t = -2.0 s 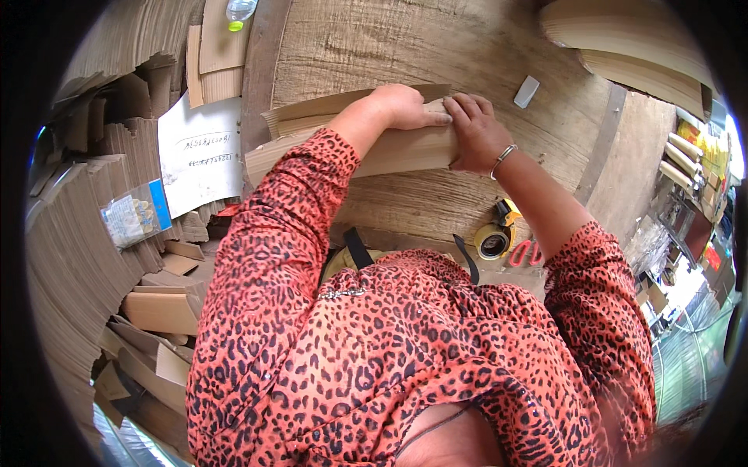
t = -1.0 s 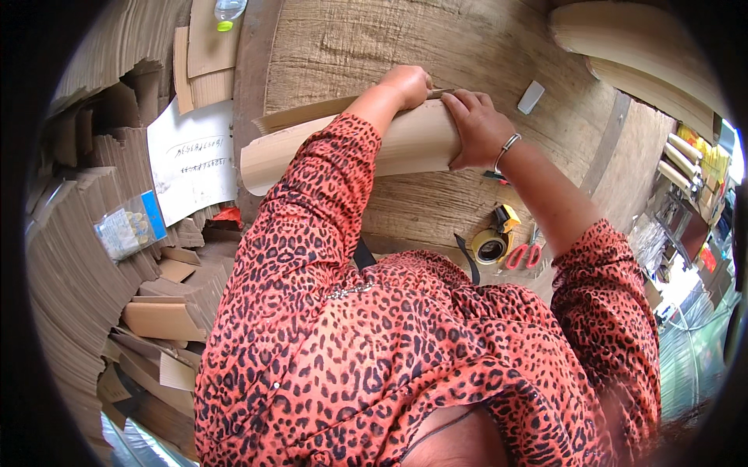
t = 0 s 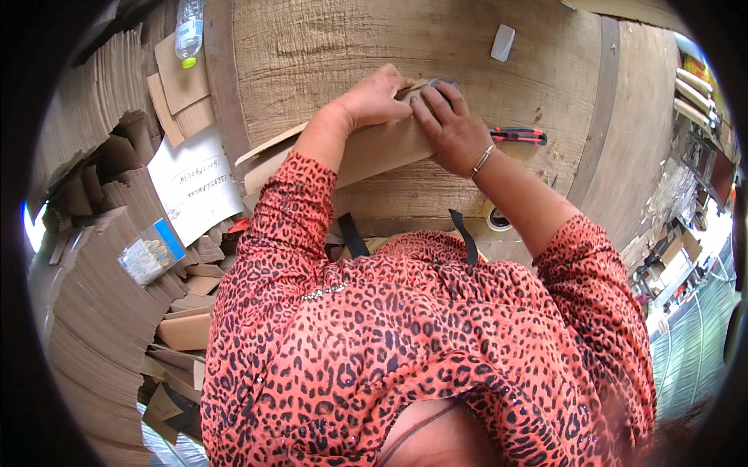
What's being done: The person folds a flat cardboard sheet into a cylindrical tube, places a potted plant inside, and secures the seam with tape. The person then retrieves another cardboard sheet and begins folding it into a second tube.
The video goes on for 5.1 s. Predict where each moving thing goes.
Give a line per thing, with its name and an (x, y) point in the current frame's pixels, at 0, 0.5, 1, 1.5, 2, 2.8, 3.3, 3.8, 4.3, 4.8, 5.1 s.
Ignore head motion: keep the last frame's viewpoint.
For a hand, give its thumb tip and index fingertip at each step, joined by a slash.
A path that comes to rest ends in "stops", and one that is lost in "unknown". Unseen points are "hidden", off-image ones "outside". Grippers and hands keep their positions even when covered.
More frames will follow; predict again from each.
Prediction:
cardboard tube wrapped around a potted plant: (356, 149) (358, 132) (344, 140) (328, 150) (332, 152) (335, 161) (338, 153) (344, 166) (349, 159) (354, 156) (371, 155)
left hand: (412, 109)/(411, 84) (391, 110)/(382, 72) (381, 122)/(368, 80) (398, 138)/(383, 100) (412, 137)/(397, 102) (407, 146)/(393, 108) (397, 140)/(386, 99) (405, 176)/(401, 133) (393, 158)/(369, 111) (345, 104)/(347, 94) (331, 103)/(351, 104)
right hand: (434, 135)/(413, 101) (433, 92)/(453, 58) (417, 121)/(413, 103) (392, 89)/(391, 65) (425, 132)/(392, 81) (419, 130)/(403, 91) (390, 61)/(376, 69) (396, 91)/(385, 107) (372, 63)/(370, 85) (446, 92)/(435, 80) (430, 86)/(419, 68)

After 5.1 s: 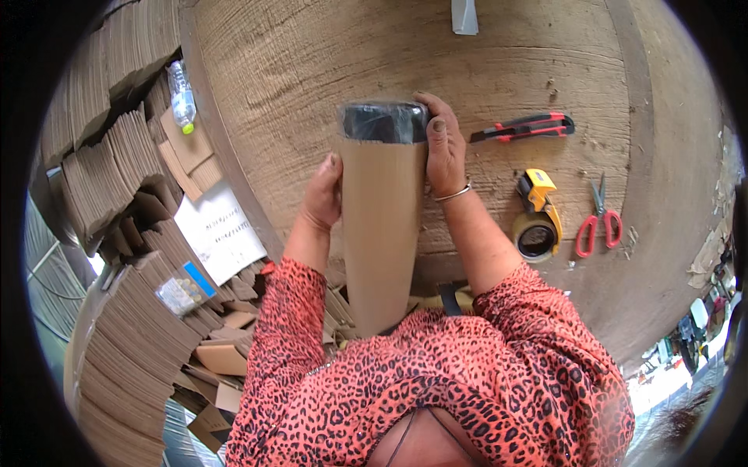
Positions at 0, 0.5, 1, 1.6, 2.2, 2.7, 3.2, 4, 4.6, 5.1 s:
cardboard tube wrapped around a potted plant: (382, 210) (368, 204) (355, 200) (367, 209) (380, 209) (365, 239) (369, 227) (381, 218) (386, 209) (368, 213)
yellow tape dispenser: (536, 219) (536, 219) (536, 219) (536, 219) (536, 219) (536, 201) (533, 158) (458, 156) (481, 147) (476, 158)
left hand: (335, 153)/(360, 150) (321, 157)/(362, 152) (324, 162)/(352, 151) (324, 156)/(355, 154) (382, 186)/(369, 148) (425, 212)/(407, 177) (434, 193)/(417, 161) (464, 174)/(455, 158) (477, 170)/(473, 157) (461, 172)/(459, 153)
right hand: (436, 122)/(424, 100) (425, 140)/(412, 114) (363, 175)/(378, 117) (443, 128)/(416, 116) (463, 197)/(471, 177) (544, 207)/(556, 185) (546, 180)/(525, 115) (460, 168)/(464, 113) (473, 163)/(475, 107) (473, 176)/(483, 122)

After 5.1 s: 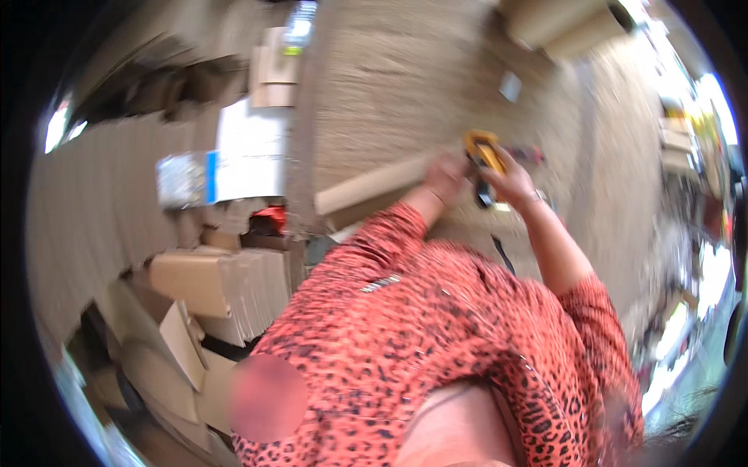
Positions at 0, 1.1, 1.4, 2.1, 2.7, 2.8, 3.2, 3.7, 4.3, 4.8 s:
cardboard tube wrapped around a potted plant: (386, 189) (409, 177) (420, 184) (423, 181) (413, 170) (411, 169) (407, 169) (381, 187) (378, 187) (420, 155)
yellow tape dispenser: (484, 166) (485, 215) (483, 211) (481, 197) (507, 206) (490, 222) stops
left hand: (466, 179)/(468, 167) (455, 170)/(452, 141) (453, 169)/(453, 136) (449, 166)/(451, 134) (436, 154)/(439, 123) (430, 153)/(434, 122) (423, 156)/(430, 130) (430, 183)/(423, 152) (297, 223)/(306, 218) (403, 221)/(391, 204)
right hand: (482, 172)/(493, 147) (477, 235)/(486, 208) (475, 231)/(483, 205) (477, 215)/(474, 193) (503, 209)/(514, 199) (490, 209)/(493, 202) (476, 178)/(474, 167) (452, 188)/(435, 145) (465, 193)/(454, 145) (494, 186)/(488, 140)

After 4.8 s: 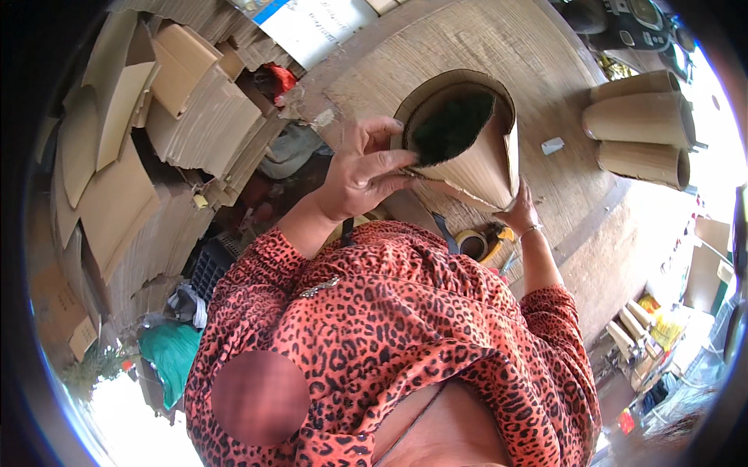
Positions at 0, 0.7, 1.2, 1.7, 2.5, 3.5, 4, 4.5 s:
cardboard tube wrapped around a potted plant: (462, 138) (463, 163) (435, 161) (429, 164) (425, 157) (404, 147) (410, 153) (413, 138)
left hand: (410, 184)/(412, 159) (418, 217)/(410, 193) (423, 202)/(396, 183) (411, 206)/(376, 108) (421, 196)/(382, 110) (363, 104)/(361, 99) (357, 130)/(348, 129) (261, 167)/(265, 165)
right hand: (495, 215)/(521, 175) (501, 198)/(497, 129) (449, 220)/(486, 140) (447, 201)/(482, 145) (441, 199)/(474, 148) (409, 153)/(412, 114) (422, 148)/(427, 113) (426, 132)/(426, 99)

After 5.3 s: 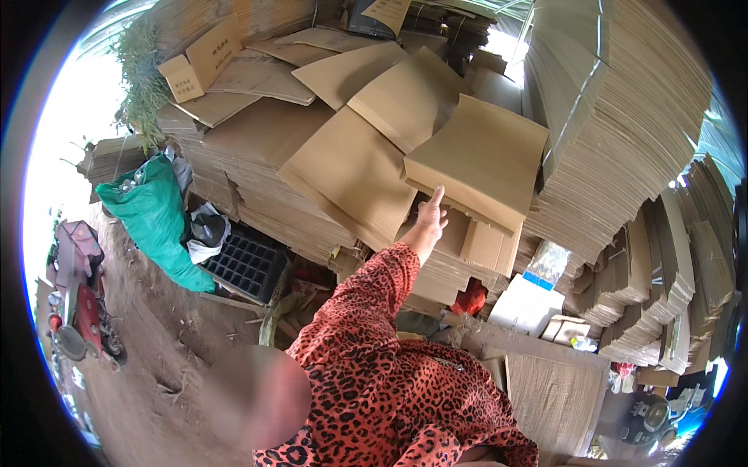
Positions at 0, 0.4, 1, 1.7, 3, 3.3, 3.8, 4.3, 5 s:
large creased cardboard sheet: (479, 161) (478, 159) (483, 154) (452, 213) (326, 317) (312, 311) (470, 279) (570, 373) (559, 322)
left hand: (441, 188)/(435, 201) (444, 178)/(434, 188) (422, 174)/(419, 175) (399, 263)/(404, 258) (332, 292)/(344, 295) (321, 291)/(333, 294) (370, 306)/(383, 303) (506, 333)/(520, 325) (501, 307)/(501, 303)
right hand: (490, 395)/(511, 387) (491, 377)/(509, 366) (510, 342)/(524, 330) (493, 258)/(506, 249) (422, 369)/(420, 352) (408, 367)/(405, 350) (487, 351)/(488, 345) (554, 441)/(558, 434) (497, 366)/(496, 360)

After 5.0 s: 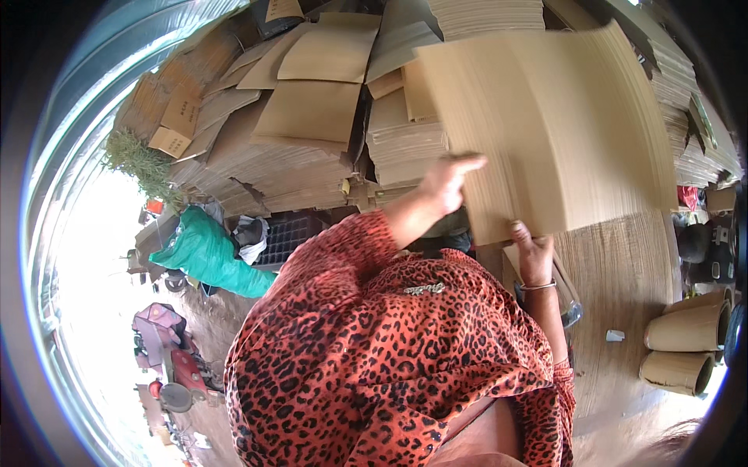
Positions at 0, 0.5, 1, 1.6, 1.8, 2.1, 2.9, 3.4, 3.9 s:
large creased cardboard sheet: (547, 134) (252, 38) (357, 80) stops
narrow cardboard strip: hidden hidden hidden (448, 122) (442, 118) (456, 131) (476, 185) (516, 249) (509, 265)
left hand: (477, 153)/(480, 150) (245, 78)/(255, 66) (450, 134)/(457, 141) (438, 133)/(447, 138) (436, 128)/(443, 132) (464, 162)/(465, 164) (478, 255)/(484, 251) (494, 238)/(501, 249) (490, 232)/(497, 240)
right hand: (514, 222)/(513, 216) (520, 250)/(521, 242) (532, 305)/(536, 299) (494, 320)/(501, 315) (496, 322)/(504, 318) (497, 312)/(505, 308) (508, 284)/(514, 280) (551, 319)/(553, 307) (570, 333)/(568, 332)

